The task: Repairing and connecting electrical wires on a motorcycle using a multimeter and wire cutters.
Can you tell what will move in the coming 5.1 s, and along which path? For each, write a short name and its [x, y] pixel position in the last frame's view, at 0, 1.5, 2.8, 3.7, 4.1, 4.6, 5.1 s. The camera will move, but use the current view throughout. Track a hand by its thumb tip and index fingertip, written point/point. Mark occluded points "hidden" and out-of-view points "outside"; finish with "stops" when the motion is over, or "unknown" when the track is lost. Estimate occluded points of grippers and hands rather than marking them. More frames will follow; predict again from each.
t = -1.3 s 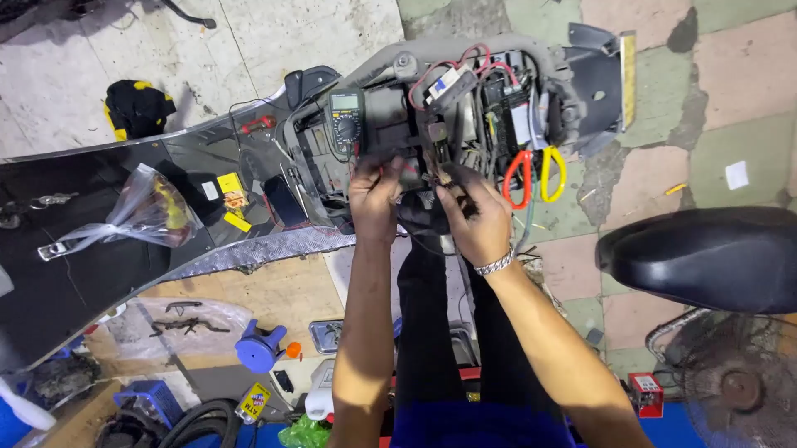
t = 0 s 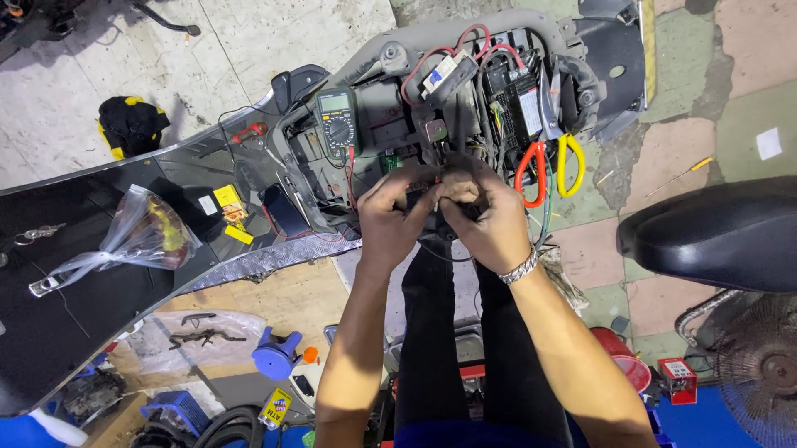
green lighter: [391, 163] [391, 163] [391, 163] [391, 163] [391, 163] [395, 155] [532, 232]
red-orange electrical wire: [440, 182] [514, 182] [514, 189] [515, 186] [499, 191] [495, 210] [504, 209]
left hand: [440, 181]/[432, 163] [504, 187]/[488, 193] [500, 196]/[496, 189] [501, 193]/[500, 188] [495, 195]/[494, 192] stops
right hand: [446, 201]/[446, 172] [533, 180]/[542, 175] [505, 197]/[515, 192] [510, 196]/[528, 184] [360, 190]/[357, 175] [370, 185]/[386, 158] [508, 227]/[518, 214]

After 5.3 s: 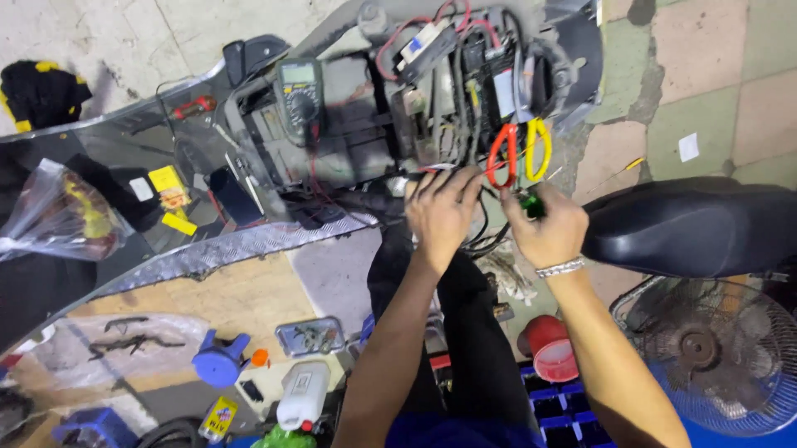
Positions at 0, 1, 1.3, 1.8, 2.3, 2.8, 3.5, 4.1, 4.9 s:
green lighter: [532, 204] [507, 182] [506, 182] [513, 180] [515, 179] [512, 179] [504, 182] [505, 181] [541, 170]
red-orange electrical wire: [488, 189] [494, 170] stops
right hand: [503, 195]/[528, 203] [489, 186]/[508, 183] [489, 183]/[508, 182] [495, 181]/[513, 179] [499, 179]/[515, 180] [495, 180]/[516, 183] [487, 185]/[508, 183] [489, 185]/[509, 183] [503, 155]/[513, 154]

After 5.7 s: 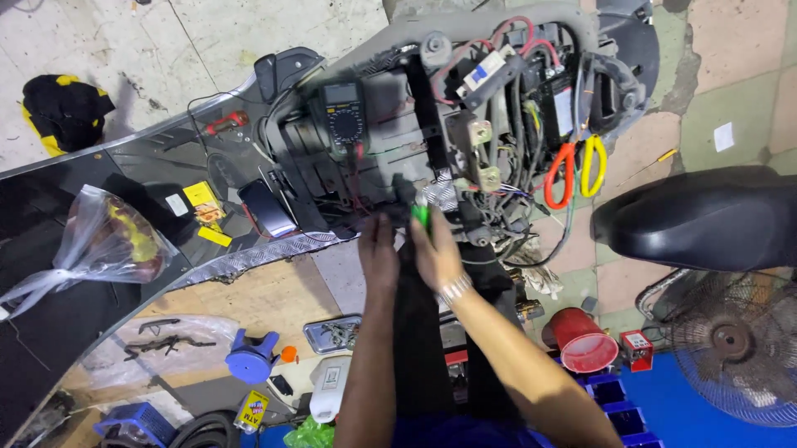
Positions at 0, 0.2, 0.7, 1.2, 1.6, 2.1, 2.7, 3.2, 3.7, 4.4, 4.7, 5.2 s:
green lighter: [421, 214] [400, 164] [406, 159] stops
scissors with red and yellow handles: [579, 138] [579, 138] [579, 138] [582, 142] [594, 154] [605, 224] [604, 218] [592, 223] [595, 223] [593, 217] [605, 212] [616, 184]
red-orange electrical wire: [548, 215] [548, 215] [548, 215] [555, 159] [563, 164] [572, 183] [571, 187] [562, 199] [565, 199] [566, 197] [562, 189] [553, 194]
left hand: [386, 216]/[395, 216] [361, 219]/[374, 219] [477, 223]/[471, 219] [558, 175]/[551, 172] [557, 180]/[552, 175] [566, 190]/[565, 186] [568, 193]/[568, 190] [560, 193]/[560, 191] [562, 194]/[562, 190] [564, 193]/[562, 191] [558, 190]/[565, 182] [558, 198]/[553, 176]
right hand: [419, 216]/[429, 204] [397, 168]/[411, 163] [543, 240]/[560, 224] [560, 196]/[600, 149] [584, 214]/[612, 147] [592, 238]/[589, 215] [580, 241]/[597, 209] [567, 233]/[586, 205] [570, 232]/[587, 207] [567, 219]/[585, 202] [578, 218]/[597, 193] [569, 197]/[598, 164]

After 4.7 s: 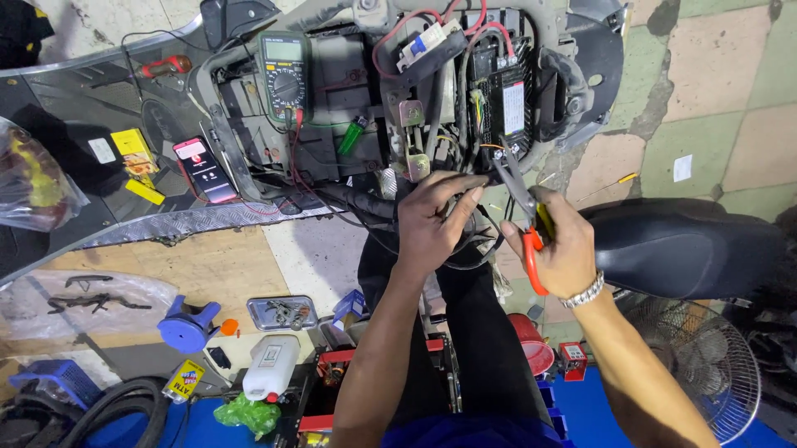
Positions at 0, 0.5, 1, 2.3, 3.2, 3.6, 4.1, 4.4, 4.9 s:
scissors with red and yellow handles: [532, 217] [540, 188] [550, 178] [564, 164] [467, 255] [458, 256] [453, 244] stops
left hand: [479, 184]/[486, 176] [482, 193]/[477, 169] [489, 196]/[485, 179] [486, 197]/[485, 194] [462, 196]/[465, 183] stops
right hand: [505, 220]/[528, 196] [495, 196]/[527, 163] [502, 187]/[528, 159] [513, 173]/[543, 139] [448, 257]/[475, 246] [441, 255]/[471, 247] [437, 242]/[467, 235] [439, 238]/[468, 230] [437, 237]/[465, 228]

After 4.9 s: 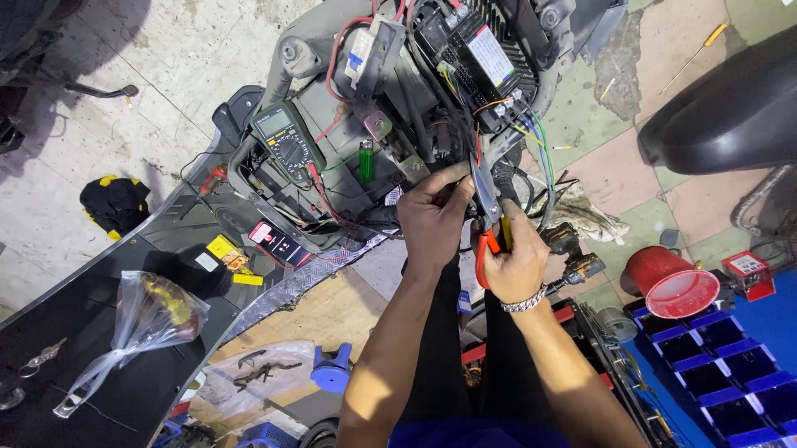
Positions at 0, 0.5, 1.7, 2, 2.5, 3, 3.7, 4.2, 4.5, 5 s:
scissors with red and yellow handles: [494, 220] [509, 224] [589, 185] [578, 219] [581, 248] [568, 246] [571, 244] [573, 240] [572, 240] [570, 255]
red-orange electrical wire: [478, 149] [474, 155] [509, 200] [501, 214] [494, 213] [495, 216] [493, 219] [495, 218] stops
left hand: [475, 176]/[472, 163] [478, 175]/[470, 163] [487, 197]/[486, 193] [519, 236]/[511, 235] [518, 233]/[508, 226] [518, 231]/[513, 227] [513, 229]/[508, 228] [513, 229]/[510, 230] [515, 227]/[512, 229] [510, 229]/[504, 229]
right hand: [475, 223]/[501, 200] [488, 230]/[509, 207] [535, 198]/[558, 166] [530, 235]/[552, 213] [557, 265]/[573, 223] [569, 257]/[561, 226] [577, 259]/[564, 223] [582, 253]/[567, 224] [580, 248]/[566, 225] [552, 262]/[552, 242]

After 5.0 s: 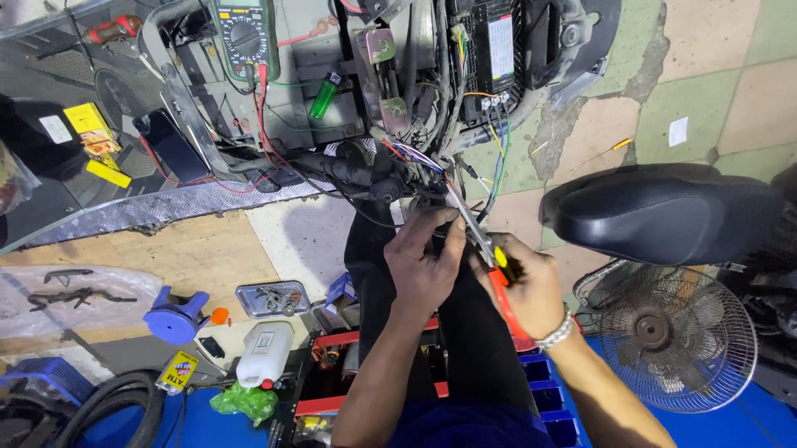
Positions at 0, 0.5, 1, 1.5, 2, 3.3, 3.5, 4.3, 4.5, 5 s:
scissors with red and yellow handles: [492, 261] [500, 204] [474, 206] [490, 160] [493, 200] [507, 180] [498, 179] [496, 210] [482, 220] [484, 230]
red-orange electrical wire: [452, 194] [440, 197] [438, 193] [444, 201] [447, 195] [444, 197] [429, 194] [442, 211] [436, 218] [438, 218]
left hand: [461, 215]/[457, 213] [441, 222]/[437, 216] [449, 220]/[441, 213] [451, 231]/[443, 224] [457, 221]/[449, 213] [420, 188]/[420, 198] [394, 173]/[393, 178] [433, 235]/[444, 228] [426, 243]/[429, 232] [435, 237]/[439, 237]
right hand: [474, 263]/[482, 245] [462, 228]/[479, 183] [448, 207]/[461, 180] [474, 163]/[486, 136] [454, 225]/[475, 185] [464, 224]/[475, 188] [455, 221]/[466, 184] [449, 248]/[466, 206] [438, 252]/[452, 214] [442, 251]/[456, 217]

